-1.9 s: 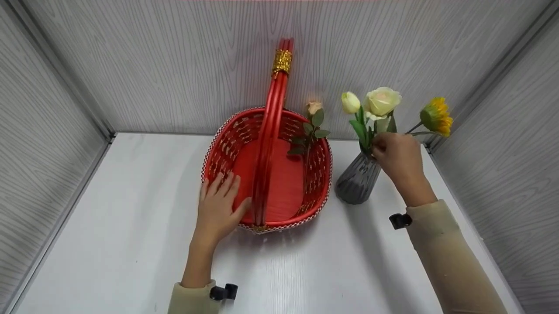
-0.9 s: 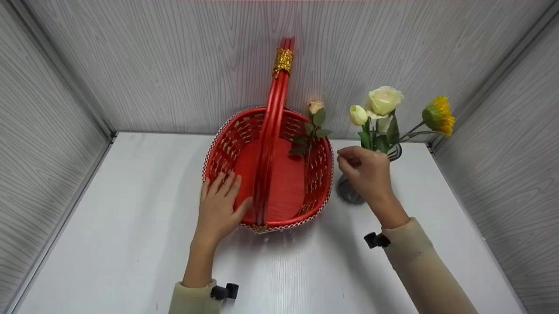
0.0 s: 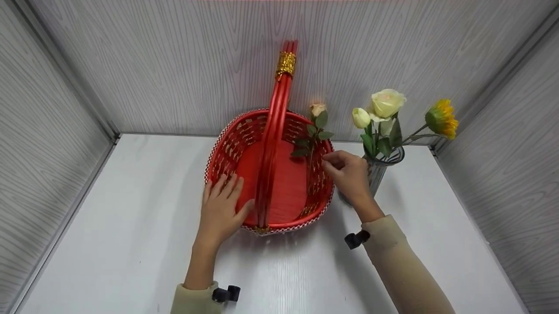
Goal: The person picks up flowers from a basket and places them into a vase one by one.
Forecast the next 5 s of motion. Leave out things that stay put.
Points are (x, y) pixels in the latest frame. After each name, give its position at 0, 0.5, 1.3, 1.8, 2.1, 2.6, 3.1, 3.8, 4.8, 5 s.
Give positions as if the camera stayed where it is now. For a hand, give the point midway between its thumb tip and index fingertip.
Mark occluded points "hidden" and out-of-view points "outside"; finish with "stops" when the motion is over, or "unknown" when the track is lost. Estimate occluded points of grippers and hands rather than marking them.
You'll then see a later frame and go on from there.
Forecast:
right hand: (319, 156) (312, 156) (306, 144) (310, 141) (313, 141) (311, 143) (309, 146) (306, 148) (300, 149) (301, 145)

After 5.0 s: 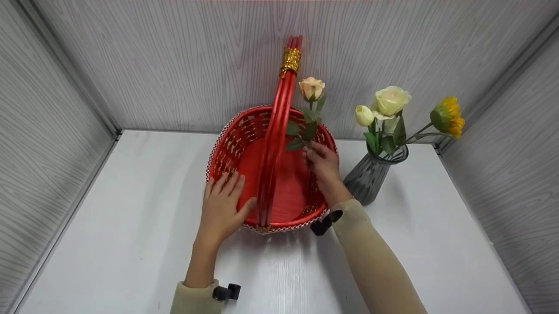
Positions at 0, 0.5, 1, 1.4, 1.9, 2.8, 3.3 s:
peach rose with leafy stem: (309, 133) (307, 134) (303, 138) (305, 137) (313, 142) (328, 155) (343, 167)
right hand: (304, 143) (302, 143) (298, 144) (298, 145) (305, 150) (324, 164) (340, 179)

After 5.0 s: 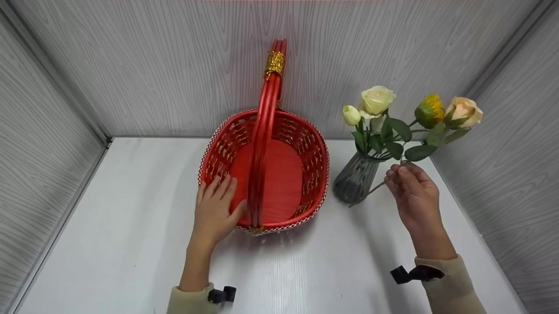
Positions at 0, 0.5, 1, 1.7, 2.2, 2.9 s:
peach rose with leafy stem: (414, 152) (441, 147) (457, 148) (440, 142) (417, 135) (399, 139)
right hand: (396, 163) (417, 150) (433, 143) (413, 143) (395, 141) (385, 146)

